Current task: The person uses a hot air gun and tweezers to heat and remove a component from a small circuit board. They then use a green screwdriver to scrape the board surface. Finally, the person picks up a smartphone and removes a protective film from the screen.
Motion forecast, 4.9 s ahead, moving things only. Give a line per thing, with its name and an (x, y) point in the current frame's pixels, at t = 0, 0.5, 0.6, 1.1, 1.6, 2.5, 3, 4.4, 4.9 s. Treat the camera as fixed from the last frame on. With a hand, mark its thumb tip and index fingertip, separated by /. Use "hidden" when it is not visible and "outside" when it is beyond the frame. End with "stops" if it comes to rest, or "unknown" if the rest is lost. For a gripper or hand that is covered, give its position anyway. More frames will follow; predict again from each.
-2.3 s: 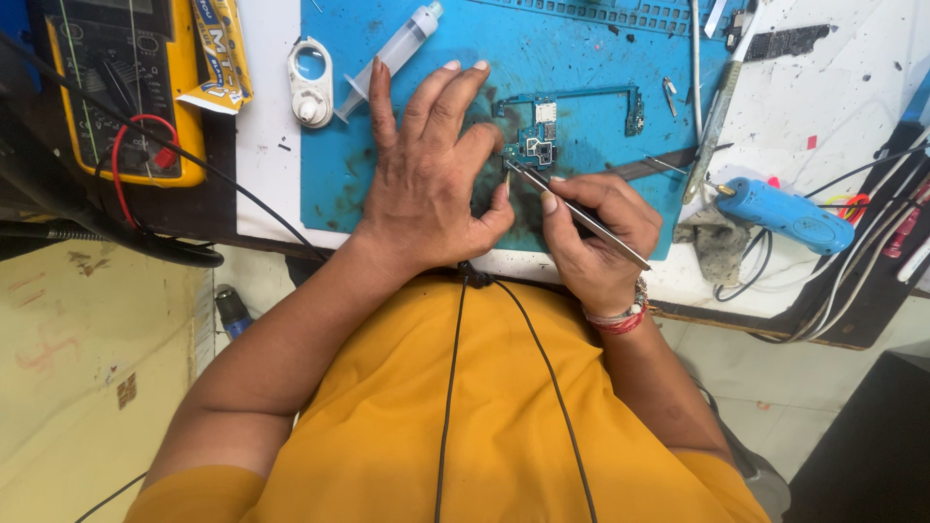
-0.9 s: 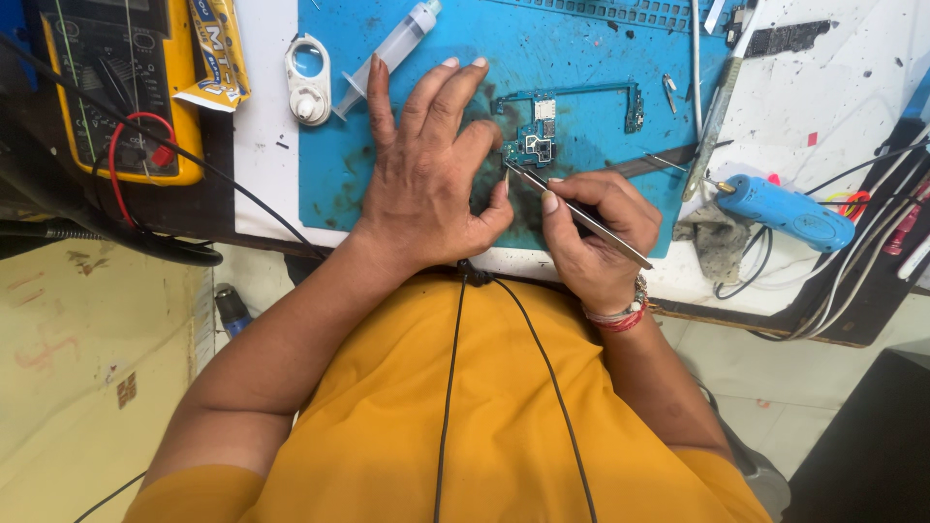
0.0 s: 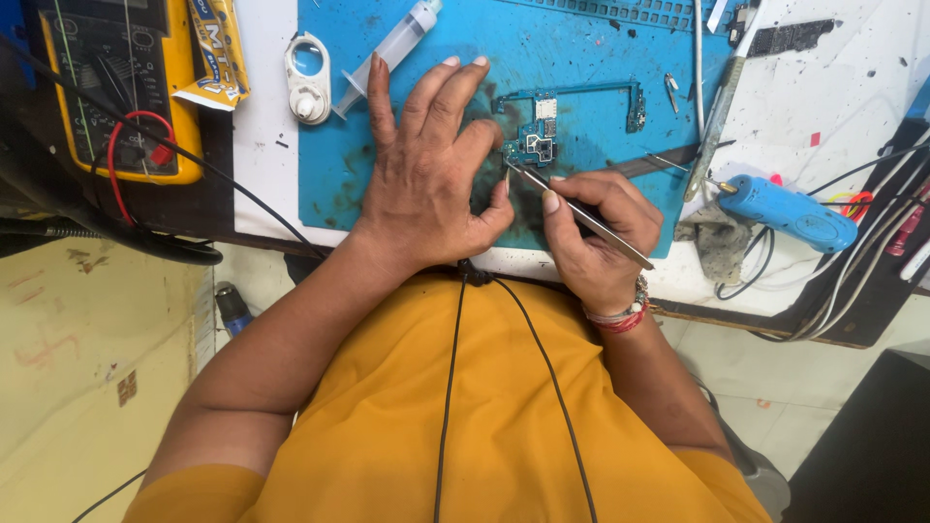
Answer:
metal tweezers: (583, 214) (585, 213) (581, 213) (584, 216) (583, 214) (583, 214) (615, 130) (672, 157) (689, 174)
small teal circuit board: (545, 126) (545, 126) (545, 126) (545, 126) (545, 126) (545, 126) (543, 128) (541, 108) (529, 140)
dark flat metal file: (658, 160) (658, 160) (658, 160) (658, 160) (658, 160) (658, 160) (658, 160) (658, 160) (659, 199)
left hand: (504, 186)/(484, 149) (499, 186)/(482, 151) (503, 187)/(485, 147) (500, 187)/(482, 152) (498, 189)/(481, 152) (499, 185)/(482, 150) (494, 181)/(484, 145) (559, 190)/(502, 85) (513, 195)/(503, 100)
right hand: (553, 192)/(560, 182) (555, 189)/(563, 178) (552, 191)/(560, 183) (554, 192)/(562, 184) (553, 191)/(561, 181) (553, 192)/(560, 184) (589, 148)/(608, 93) (605, 174)/(669, 128) (630, 171)/(696, 129)

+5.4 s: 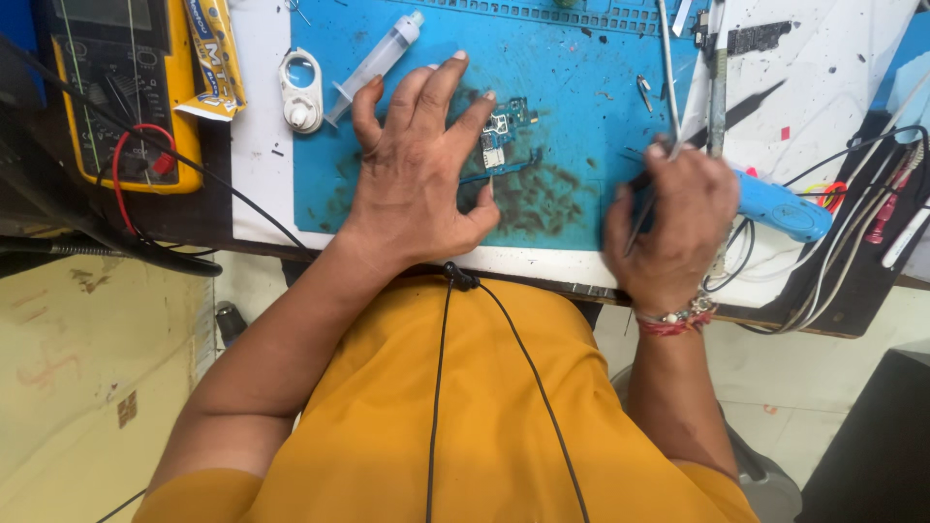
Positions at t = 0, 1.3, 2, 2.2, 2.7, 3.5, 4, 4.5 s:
metal tweezers: (658, 177) (599, 189) (603, 189) (602, 190) (589, 183) (654, 24) (671, 21) (668, 27)
small teal circuit board: (497, 144) (491, 148) (492, 146) (491, 147) (499, 151) (513, 122) (506, 127) (507, 115)
dark flat metal file: (706, 135) (731, 99) stops
left hand: (484, 194)/(484, 102) (493, 195)/(474, 144) (493, 191)/(474, 141) (493, 193)/(474, 141) (499, 197)/(481, 137) (505, 172)/(489, 112) (502, 179)/(490, 114) (502, 167)/(491, 103)
right hand: (627, 185)/(654, 146) (570, 160)/(579, 153) (576, 159)/(585, 158) (574, 160)/(585, 157) (566, 157)/(574, 158) (608, 100)/(685, 40) (559, 127)/(581, 101) (728, 123)/(773, 85)

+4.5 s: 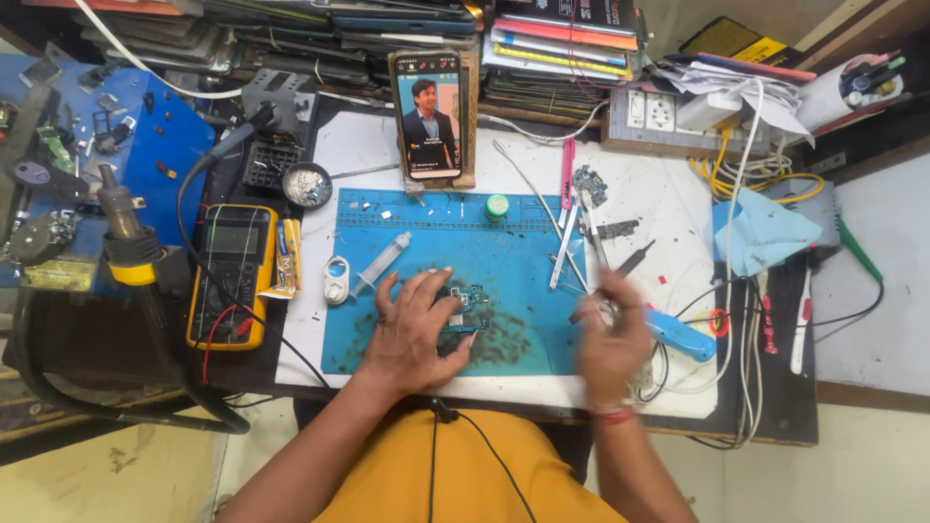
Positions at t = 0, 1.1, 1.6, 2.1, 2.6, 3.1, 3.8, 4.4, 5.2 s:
small teal circuit board: (466, 309) (466, 313) (463, 322) (463, 321) (460, 324) stops
green-handled corded pointed tool: (857, 251) (857, 251) (812, 241) (705, 248) (521, 259) (506, 298) (510, 314) stops
left hand: (468, 341)/(456, 304) (468, 347)/(456, 311) (467, 356)/(455, 321) (467, 356)/(453, 322) (464, 358)/(452, 322) (468, 354)/(455, 324) stops
right hand: (592, 297)/(605, 275) (882, 252)/(839, 253) (913, 264)/(869, 253) unknown

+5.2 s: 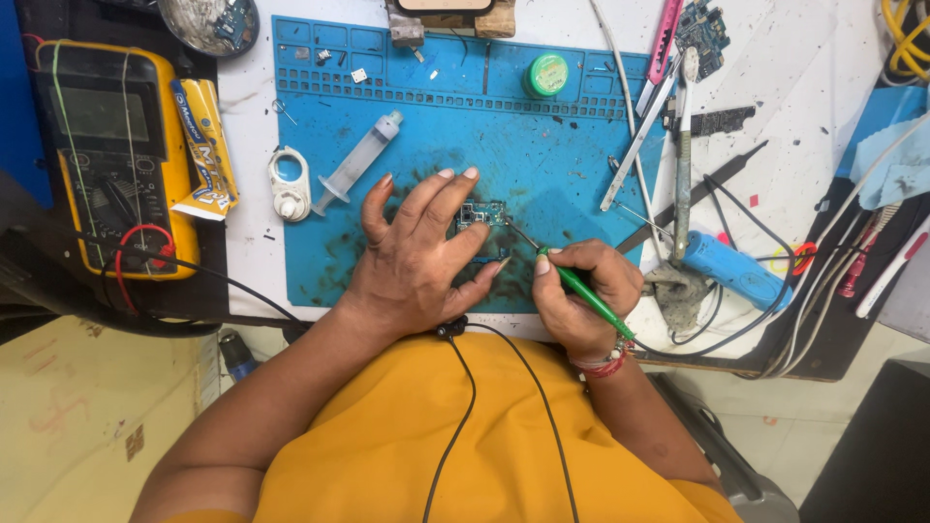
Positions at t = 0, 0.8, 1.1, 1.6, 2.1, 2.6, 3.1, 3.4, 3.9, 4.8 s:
right hand: (546, 256)/(560, 259) (546, 257)/(560, 260) (547, 255)/(561, 257) (546, 254)/(560, 256) (546, 253)/(560, 255) (546, 254)/(559, 257) (546, 254)/(559, 256) (562, 250)/(577, 245) (547, 261)/(561, 261) (544, 262)/(558, 263)

